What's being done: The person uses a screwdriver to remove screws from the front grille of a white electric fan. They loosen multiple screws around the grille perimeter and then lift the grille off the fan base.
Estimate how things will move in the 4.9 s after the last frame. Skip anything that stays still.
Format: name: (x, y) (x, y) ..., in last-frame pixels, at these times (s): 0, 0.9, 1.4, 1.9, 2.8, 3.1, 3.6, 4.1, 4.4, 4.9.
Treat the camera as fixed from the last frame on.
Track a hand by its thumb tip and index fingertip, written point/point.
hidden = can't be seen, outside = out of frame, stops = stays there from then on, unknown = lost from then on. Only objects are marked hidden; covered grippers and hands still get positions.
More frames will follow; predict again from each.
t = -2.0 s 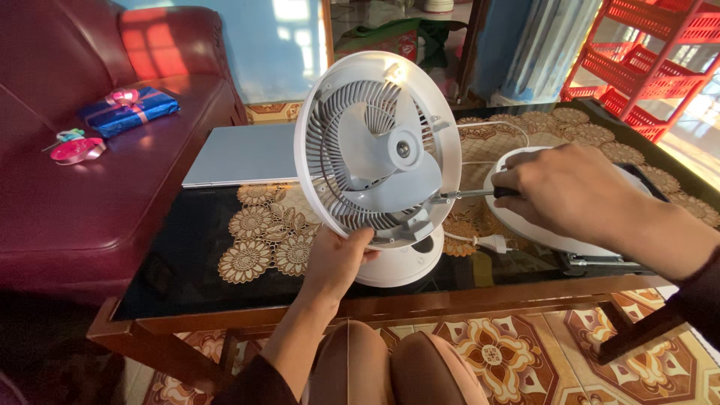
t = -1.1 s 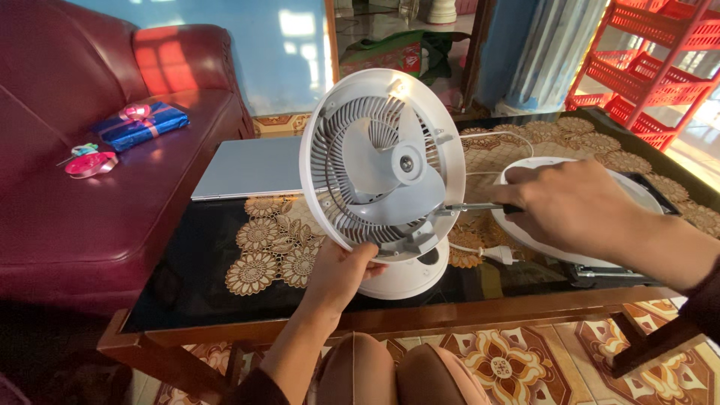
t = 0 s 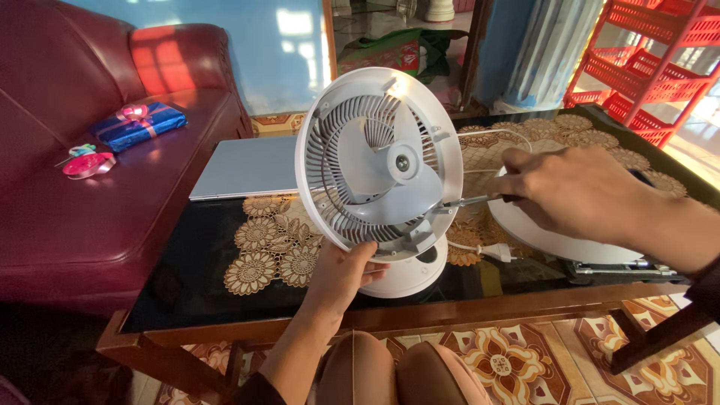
right hand: (526, 202)/(499, 193) (508, 219)/(496, 191) (519, 204)/(520, 189) (530, 205)/(528, 189) (520, 208)/(508, 187) (533, 204)/(501, 187) (517, 207)/(513, 188) (526, 209)/(497, 165) (515, 213)/(510, 193) (530, 198)/(505, 180)

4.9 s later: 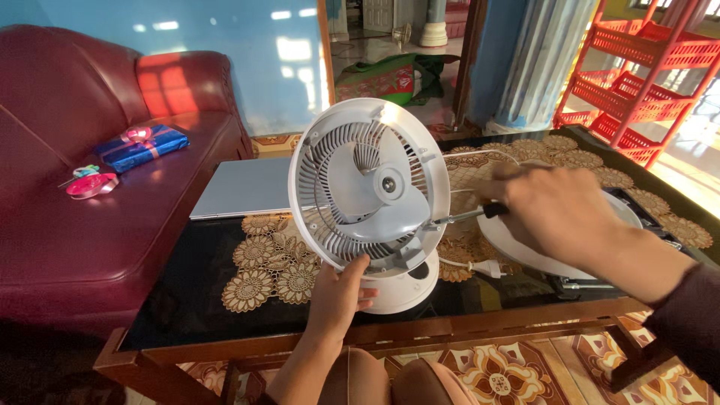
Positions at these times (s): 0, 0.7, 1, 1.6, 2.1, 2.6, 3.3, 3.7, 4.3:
black-handled screwdriver: (484, 211) (483, 214) (483, 215) (484, 212) (485, 211) (484, 208) (485, 209) (506, 226) (488, 204)
right hand: (512, 216)/(489, 198) (506, 221)/(491, 193) (502, 228)/(500, 205) (509, 216)/(478, 193) (509, 220)/(480, 179) (514, 206)/(489, 192) (511, 213)/(493, 194) (526, 239)/(519, 210) (484, 228)/(520, 217)

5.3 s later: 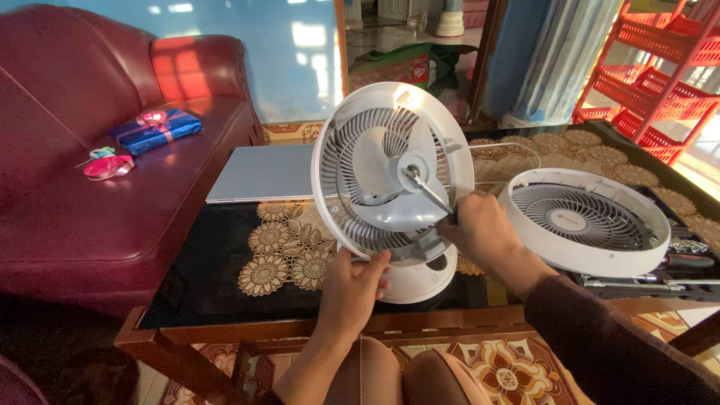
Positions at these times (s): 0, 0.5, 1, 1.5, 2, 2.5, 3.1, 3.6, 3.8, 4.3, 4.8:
white electric desk fan: (394, 189) (394, 189) (391, 189) (427, 182) (467, 182) (470, 184) (467, 180) (479, 176) (480, 176) (439, 175) (401, 177)
black-handled screwdriver: (446, 207) (452, 207) (511, 208) (508, 218) (529, 225) (529, 230) (518, 233) (527, 235) (533, 239) (534, 249) (493, 239)
left hand: (385, 252)/(380, 253) (387, 247)/(371, 241) (339, 171)/(325, 160) (425, 133)/(408, 99) (575, 118)/(531, 71) (582, 121)/(530, 79) (554, 110)/(517, 74) (552, 112)/(521, 73) (555, 109)/(520, 72) (413, 111)/(405, 92) (347, 130)/(343, 116)
right hand: (444, 228)/(457, 224) (447, 230)/(457, 218) (487, 218)/(481, 208) (486, 211)/(480, 216) (501, 222)/(497, 224) (505, 233)/(496, 234) (484, 233)/(486, 233) (507, 236)/(494, 238) (509, 238)/(501, 237) (514, 247)/(507, 246) (477, 247)/(478, 245)

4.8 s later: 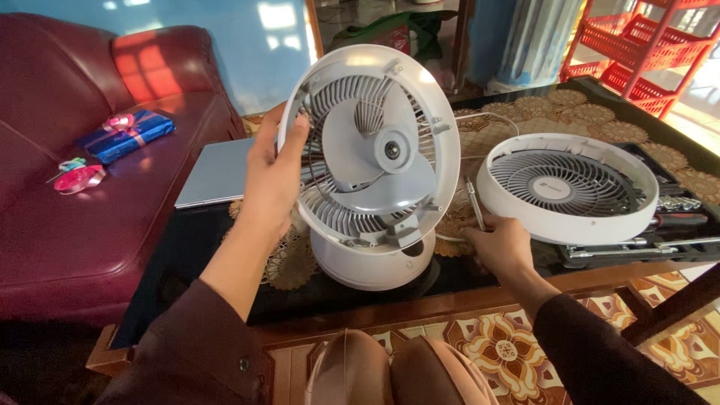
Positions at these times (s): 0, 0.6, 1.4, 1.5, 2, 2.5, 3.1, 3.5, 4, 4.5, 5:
white electric desk fan: (371, 166) (360, 170) (358, 172) (358, 175) (357, 173) (360, 174) stops
black-handled screwdriver: (480, 220) (507, 222) (480, 257) (471, 255) (463, 241) (458, 234) (457, 240) (463, 243) (454, 248) (467, 253) (466, 248)
left hand: (304, 121)/(301, 105) (284, 141)/(283, 123) (376, 233)/(351, 216) (379, 236)/(355, 214) (388, 244)/(347, 215) (387, 248)/(342, 218) stops
right hand: (464, 230)/(465, 229) (489, 227)/(486, 233) (492, 280)/(500, 257) (480, 274)/(487, 250) (468, 251)/(477, 230) (463, 249)/(467, 216) (466, 255)/(467, 235) (458, 235)/(489, 250) (458, 265)/(464, 246) (463, 238)/(470, 269) (468, 265)/(474, 226)

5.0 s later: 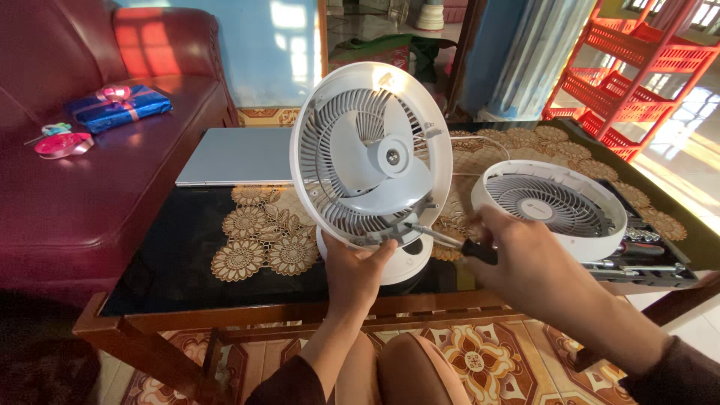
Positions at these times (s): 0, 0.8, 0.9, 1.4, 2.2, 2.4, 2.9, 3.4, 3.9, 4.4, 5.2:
right hand: (463, 261)/(471, 228) (468, 264)/(462, 240) (455, 255)/(465, 244) (466, 266)/(468, 227) (459, 257)/(477, 242) (462, 251)/(477, 242) (462, 253)/(477, 248) (456, 256)/(471, 246) (459, 259)/(468, 243) (458, 245)/(475, 242) (472, 249)/(476, 229)

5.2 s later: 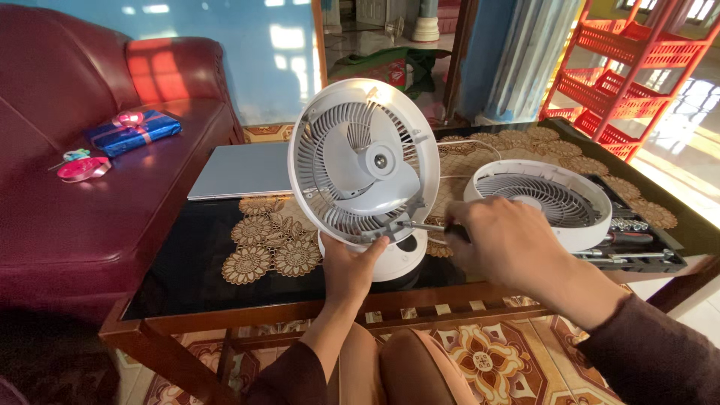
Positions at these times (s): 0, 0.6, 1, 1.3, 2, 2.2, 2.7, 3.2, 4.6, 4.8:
black-handled screwdriver: (446, 230) (444, 233) (445, 234) (445, 233) (411, 206) (405, 209) (401, 212) (399, 212) (400, 212) (411, 209)
right hand: (455, 241)/(458, 223) (457, 250)/(453, 219) (450, 248)/(457, 232) (444, 249)/(452, 231) (398, 225)/(408, 227) (393, 226)/(400, 227) (392, 226)/(403, 230) (390, 226)/(402, 232) (391, 224)/(403, 230) (397, 226)/(405, 227)

